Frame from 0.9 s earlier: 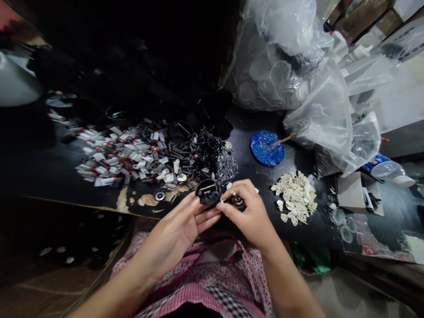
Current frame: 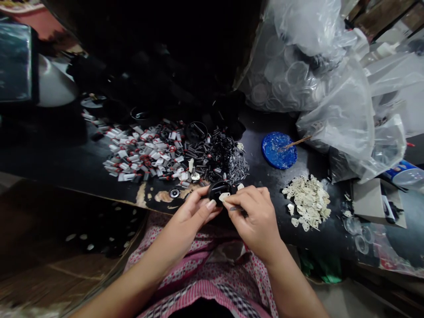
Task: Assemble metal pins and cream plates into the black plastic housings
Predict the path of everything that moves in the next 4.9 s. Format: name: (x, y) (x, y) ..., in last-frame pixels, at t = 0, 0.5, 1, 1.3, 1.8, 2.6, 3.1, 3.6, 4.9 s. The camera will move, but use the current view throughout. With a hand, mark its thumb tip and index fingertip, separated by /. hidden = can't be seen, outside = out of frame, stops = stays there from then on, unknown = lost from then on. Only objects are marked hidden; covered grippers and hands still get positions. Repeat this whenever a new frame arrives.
round black plastic housing: (220, 191) (218, 200) (116, 224) hidden hidden hidden hidden hidden hidden
round black plastic housing: hidden hidden hidden hidden (178, 173) (146, 172) (160, 178) (168, 170) (207, 188)
small black-handled metal tool: (238, 209) (230, 221) (230, 218) (213, 212) (208, 188) (201, 182) (197, 178) (199, 162) (298, 161)
left hand: (216, 199)/(218, 190) (219, 203)/(214, 199) (125, 231)/(119, 217) (125, 144)/(133, 134) (169, 186)/(177, 184) (150, 172)/(151, 163) (159, 176)/(163, 169) (171, 170)/(172, 162) (206, 188)/(205, 179)
right hand: (230, 202)/(224, 205) (225, 210)/(220, 215) (209, 214)/(198, 217) (198, 210)/(187, 214) (193, 194)/(195, 186) (187, 168)/(188, 169) (186, 178)/(180, 177) (194, 157)/(194, 158) (284, 159)/(284, 160)

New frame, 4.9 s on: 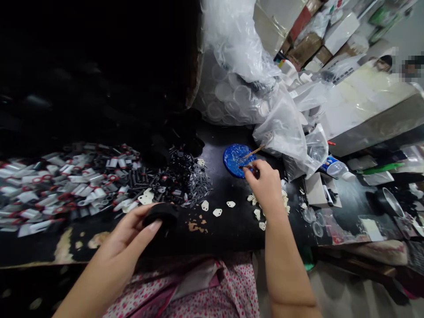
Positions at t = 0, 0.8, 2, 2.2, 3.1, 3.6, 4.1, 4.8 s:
round black plastic housing: (162, 216) (156, 216) (160, 216) (164, 214) (168, 214) (169, 217) (168, 233) (134, 220)
small black-handled metal tool: (254, 170) (251, 171) (260, 170) (254, 168) (236, 201) (215, 206) (210, 224) (174, 210)
white piece with red tip: (242, 167) (237, 167) (248, 165) (243, 166) (223, 181) (185, 204) (176, 213) hidden
left hand: (160, 218)/(160, 206) (157, 214)/(157, 204) (160, 212)/(162, 204) (163, 211)/(166, 204) (168, 210)/(172, 203) (168, 217)/(176, 208) (162, 233)/(169, 221) (134, 218)/(139, 208)
right hand: (242, 171)/(243, 172) (239, 169)/(241, 172) (250, 166)/(251, 168) (246, 166)/(247, 167) (228, 181)/(230, 186) (194, 206)/(196, 208) (183, 233)/(177, 222) (169, 209)/(175, 208)

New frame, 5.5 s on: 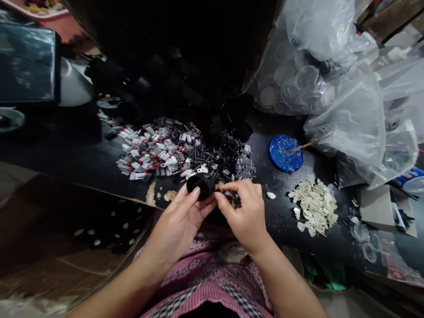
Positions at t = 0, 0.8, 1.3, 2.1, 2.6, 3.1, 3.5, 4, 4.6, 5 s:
round black plastic housing: (201, 186) (201, 185) (203, 195) (206, 210) (204, 201) (202, 202) (198, 185) (201, 188) (219, 190) (223, 195)
small black-handled metal tool: (233, 199) (234, 204) (244, 204) (240, 208) (236, 207) (223, 206) (240, 196) (233, 193) (238, 199) (233, 205)
left hand: (202, 185)/(204, 178) (203, 186)/(203, 183) (201, 191)/(207, 184) (206, 200)/(213, 197) (204, 194)/(208, 189) (200, 197)/(205, 191) (196, 188)/(200, 181) (204, 187)/(206, 179) (216, 198)/(215, 185) (224, 205)/(223, 192)
right hand: (218, 192)/(220, 191) (221, 195)/(215, 191) (223, 195)/(219, 192) (216, 208)/(220, 210) (224, 209)/(218, 200) (223, 214)/(216, 211) (232, 197)/(228, 197) (228, 191)/(229, 194) (229, 195)/(227, 199) (229, 198)/(226, 204)

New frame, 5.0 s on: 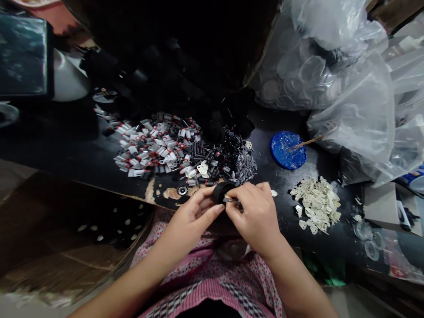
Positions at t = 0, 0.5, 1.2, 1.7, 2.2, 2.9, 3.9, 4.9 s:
round black plastic housing: (223, 193) (221, 187) (217, 182) (223, 188) (224, 196) hidden hidden hidden
round black plastic housing: hidden hidden hidden hidden hidden hidden (190, 185) (160, 169)
small black-handled metal tool: (233, 202) (281, 196) (244, 206) (238, 207) (233, 213) (226, 210) (214, 194) (195, 173)
small cream plate: (274, 193) (273, 190) (230, 196) (230, 196) (227, 199) hidden hidden hidden
left hand: (224, 203)/(223, 190) (216, 190)/(220, 183) (211, 185)/(215, 190) (221, 194)/(222, 188) (225, 198)/(221, 194) (93, 173)/(92, 157) (181, 183)/(189, 175) (163, 169)/(162, 161)
right hand: (229, 196)/(226, 201) (274, 193)/(272, 192) (232, 201)/(228, 199) (232, 202)/(229, 202) (232, 206)/(227, 208) (206, 207)/(196, 211) (199, 194)/(199, 183) (194, 171)/(195, 172)

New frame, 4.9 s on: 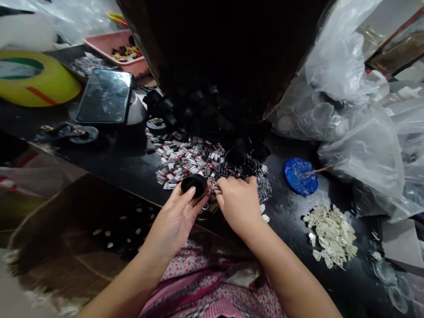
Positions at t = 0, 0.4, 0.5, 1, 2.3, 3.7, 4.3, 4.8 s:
round black plastic housing: (194, 185) (204, 194) (206, 193) (206, 201) (218, 197) (238, 205) (249, 204) (246, 210)
small black-handled metal tool: (218, 191) (231, 199) (233, 199) (232, 204) (252, 204) (318, 194) (291, 207) (281, 217)
white piece with red tip: hidden (220, 193) (222, 192) (222, 199) (235, 199) (299, 184) (268, 200) (262, 208)
left hand: (197, 186)/(196, 179) (206, 193)/(206, 187) (209, 193)/(209, 187) (205, 199)/(205, 194) (220, 198)/(220, 189) (241, 202)/(238, 195) (249, 202)/(253, 197) (244, 209)/(246, 199)
right hand: (218, 189)/(218, 190) (222, 197)/(219, 194) (224, 199)/(221, 195) (224, 200)/(222, 195) (239, 201)/(240, 201) (304, 187)/(304, 190) (274, 201)/(275, 204) (267, 210)/(264, 209)

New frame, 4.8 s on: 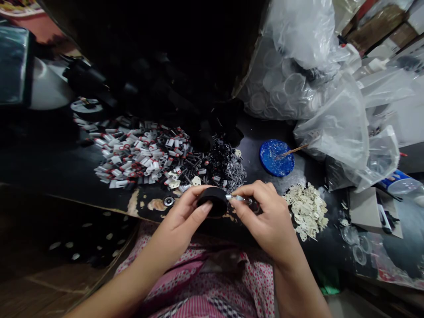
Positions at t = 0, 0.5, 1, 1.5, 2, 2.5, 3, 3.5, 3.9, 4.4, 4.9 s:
round black plastic housing: (213, 201) (203, 234) (182, 189) (192, 194) (197, 200) (201, 209) (197, 213) (187, 204) (190, 225) (181, 197) (192, 196)
small black-handled metal tool: (249, 204) (236, 222) (213, 190) (229, 204) (233, 209) (232, 211) (229, 217) (216, 211) (219, 230) (214, 194) (221, 203)
left hand: (209, 200)/(213, 189) (201, 231)/(207, 222) (183, 187)/(187, 177) (195, 192)/(199, 186) (198, 195)/(202, 189) (198, 201)/(204, 193) (198, 205)/(204, 201) (188, 197)/(193, 193) (191, 221)/(199, 211) (183, 194)/(187, 188) (195, 194)/(198, 188)
right hand: (234, 199)/(232, 198) (214, 236)/(219, 234) (210, 191)/(214, 191) (216, 199)/(213, 195) (220, 203)/(214, 199) (215, 207)/(212, 205) (211, 213)/(210, 216) (217, 222)/(209, 208) (216, 234)/(209, 243) (213, 194)/(216, 194) (212, 201)/(212, 202)

